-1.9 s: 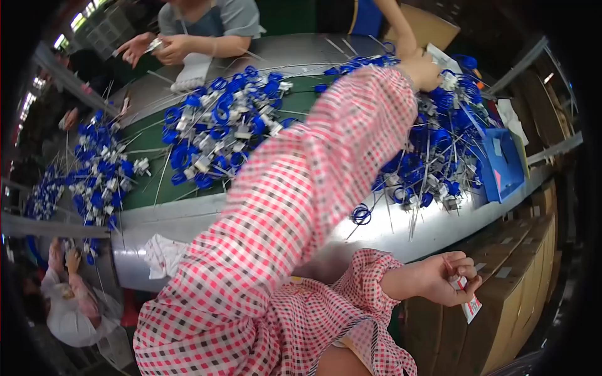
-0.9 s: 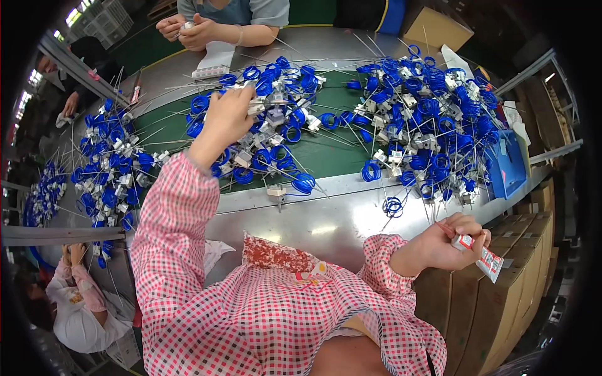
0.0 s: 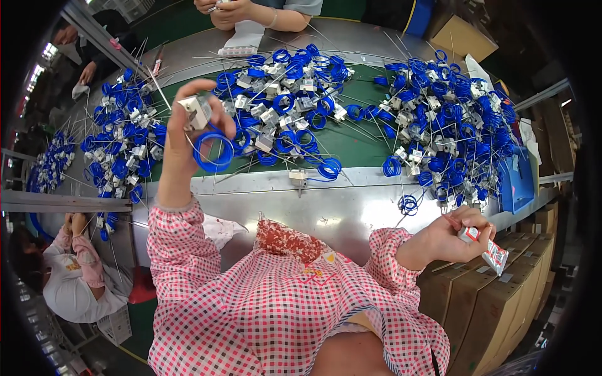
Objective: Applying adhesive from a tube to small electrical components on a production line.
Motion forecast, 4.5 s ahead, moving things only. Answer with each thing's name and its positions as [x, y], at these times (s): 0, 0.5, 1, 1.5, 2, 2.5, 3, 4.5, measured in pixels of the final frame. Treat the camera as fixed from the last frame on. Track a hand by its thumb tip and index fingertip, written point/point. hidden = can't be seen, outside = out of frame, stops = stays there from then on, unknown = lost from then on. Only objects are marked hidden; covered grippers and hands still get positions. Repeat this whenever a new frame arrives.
red and white adhesive tube: [484, 246] [472, 252] [452, 217] [439, 174] [461, 220] [461, 235] [468, 252] [464, 251]
white thermostat with blue coil: [196, 113] [343, 194] [356, 195] [363, 215] [366, 212] [380, 226] [386, 246] [373, 242]
left hand: [185, 103]/[211, 85] [348, 210]/[359, 168] [346, 193]/[371, 179] [368, 233]/[382, 202] [363, 226]/[384, 195] [371, 239]/[387, 202] [384, 244]/[394, 219] [366, 217]/[377, 205]
right hand: [491, 225]/[488, 221] [486, 238]/[486, 222] [468, 214]/[465, 200] [440, 165]/[431, 158] [471, 209]/[465, 197] [474, 226]/[476, 205] [484, 245]/[485, 229] [482, 248]/[483, 226]

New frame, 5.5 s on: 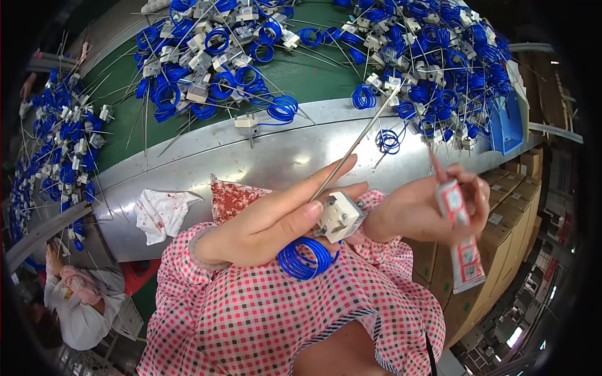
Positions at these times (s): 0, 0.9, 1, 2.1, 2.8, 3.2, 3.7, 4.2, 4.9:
red and white adhesive tube: [460, 230] [425, 175] [407, 192] [377, 182] [451, 240] [424, 263] [429, 264] [430, 255] [431, 228]
white thermostat with blue coil: [339, 217] [287, 196] [287, 190] [316, 180] [309, 202] [319, 204] stops
left hand: [325, 205]/[343, 158] [268, 170]/[306, 162] [268, 169]/[304, 159] [307, 199]/[318, 138] [311, 205]/[307, 157] [323, 218]/[323, 165] [328, 220]/[322, 163] [329, 215]/[328, 160] [321, 236]/[326, 168]
right hand: [484, 225]/[487, 193] [385, 113]/[379, 111] [363, 135]/[359, 122] [320, 193]/[312, 138] [496, 247]/[475, 210] [466, 276]/[438, 244] [463, 273]/[425, 245] [469, 261]/[423, 236] [462, 246]/[421, 218]

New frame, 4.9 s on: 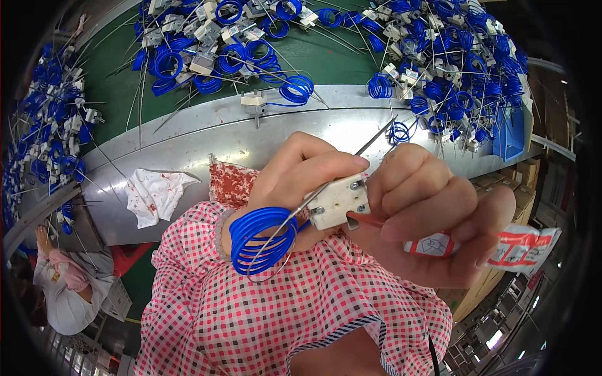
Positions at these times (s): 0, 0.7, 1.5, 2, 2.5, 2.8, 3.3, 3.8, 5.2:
red and white adhesive tube: [470, 245] [480, 227] [490, 239] [504, 274] [496, 265] [487, 230] [471, 203] [484, 188] [518, 225]
white thermostat with blue coil: hidden hidden hidden hidden hidden hidden [84, 30] [97, 111] [314, 167]
left hand: [339, 235]/[353, 163] [337, 221]/[361, 175] [333, 225]/[363, 175] unknown
right hand: [494, 264]/[463, 235] [500, 230]/[466, 210] [499, 238]/[469, 223] [511, 276]/[510, 268] [508, 254]/[500, 250] [495, 215]/[484, 210] [472, 179]/[459, 174] [491, 166]/[480, 167] [534, 223]/[531, 206]

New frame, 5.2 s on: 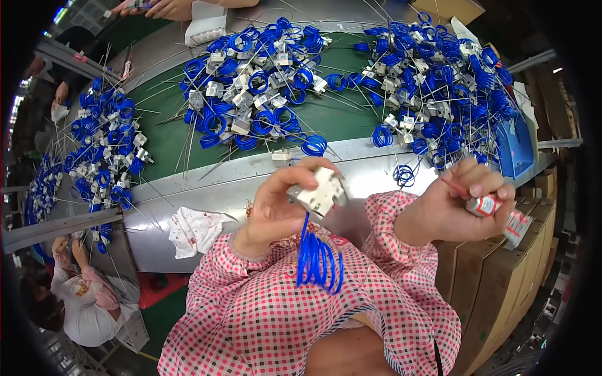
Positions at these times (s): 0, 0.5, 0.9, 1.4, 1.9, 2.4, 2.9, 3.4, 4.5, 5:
red and white adhesive tube: [499, 214] [457, 252] [455, 262] [450, 260] [448, 260] [437, 237] [482, 221] [493, 261] [497, 231] [500, 224]
white thermostat with blue coil: [320, 192] [345, 213] [347, 208] [347, 211] [343, 211] [329, 213] [318, 188] [493, 16] hidden hidden
white thermostat with blue coil: hidden hidden hidden hidden hidden hidden hidden hidden [208, 58] [127, 106]
left hand: [305, 221]/[312, 182] [307, 223]/[366, 178] [293, 210]/[373, 175] [291, 215]/[373, 179] [285, 211]/[374, 186] [284, 206]/[363, 191] [283, 184]/[329, 148] [499, 23]/[492, 10] [219, 60]/[213, 57] [109, 108]/[117, 91]
right hand: [515, 208]/[505, 193] [480, 253]/[457, 231] [485, 262]/[455, 243] [481, 262]/[443, 248] [476, 266]/[439, 248] [456, 237]/[419, 225] [497, 227]/[477, 212] [504, 251]/[500, 246] [514, 203]/[494, 198] [511, 197]/[496, 192]

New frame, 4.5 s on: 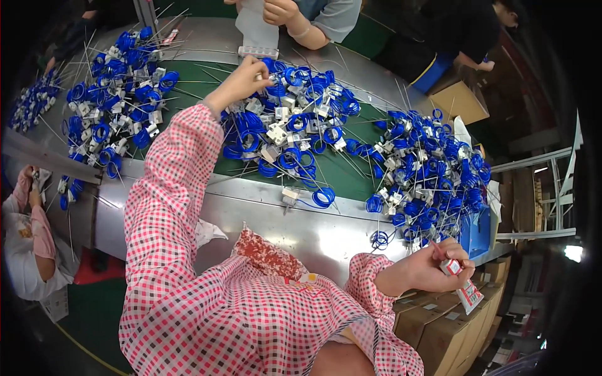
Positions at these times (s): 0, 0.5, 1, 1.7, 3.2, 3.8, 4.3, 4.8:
red and white adhesive tube: [461, 282] [461, 280] [463, 289] [451, 314] [446, 280] [432, 224] [406, 192] [408, 178]
white thermostat with blue coil: [261, 75] [184, 76] [257, 144] [387, 266] [378, 246] [352, 223] [332, 203] [314, 186]
left hand: [269, 83]/[264, 77] [169, 66]/[182, 55] [270, 159]/[258, 122] [364, 251]/[398, 249] [358, 228]/[390, 235] [342, 221]/[361, 213] [325, 183]/[339, 187] [301, 178]/[326, 176]
right hand: [475, 265]/[461, 261] [472, 262]/[462, 258] [473, 276]/[467, 269] [461, 315]/[453, 303] [455, 279]/[437, 268] [419, 213]/[409, 213] [403, 179]/[389, 181] [416, 172]/[401, 173]

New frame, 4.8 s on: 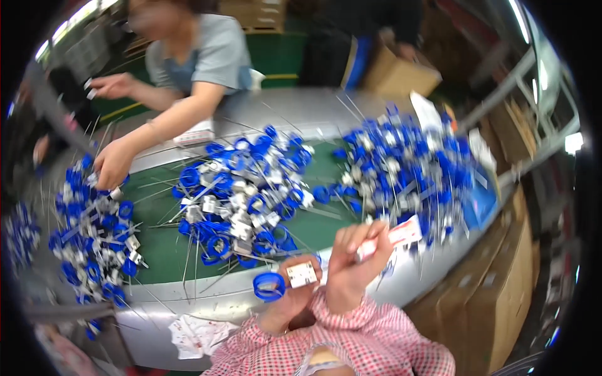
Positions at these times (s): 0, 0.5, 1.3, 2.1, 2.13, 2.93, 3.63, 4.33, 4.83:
red and white adhesive tube: [388, 239] [467, 304] [467, 285] [461, 283] [459, 284] [296, 341] [293, 348] [299, 305] [310, 332]
white thermostat with blue coil: [301, 274] [448, 104] hidden hidden hidden hidden hidden hidden hidden
white thermostat with blue coil: hidden hidden hidden [190, 205] [185, 205] [158, 316] [250, 356] [253, 356] [248, 353]
heavily red-stained cloth: [284, 326] [284, 326] [284, 326] [284, 326] [284, 326] [284, 326] [276, 326] [282, 334] [276, 335]
left hand: [285, 273]/[310, 259] [437, 104]/[438, 96] [175, 170]/[171, 177] [197, 211]/[187, 196] [190, 210]/[180, 196] [152, 318]/[149, 300] [258, 362]/[261, 357] stops
right hand: [395, 229]/[380, 237] [470, 289]/[464, 288] [473, 272]/[463, 273] [462, 266]/[449, 273] [461, 268]/[448, 275] [283, 337]/[277, 330] [287, 343]/[269, 339] [282, 309]/[282, 305] [303, 331]/[287, 322]

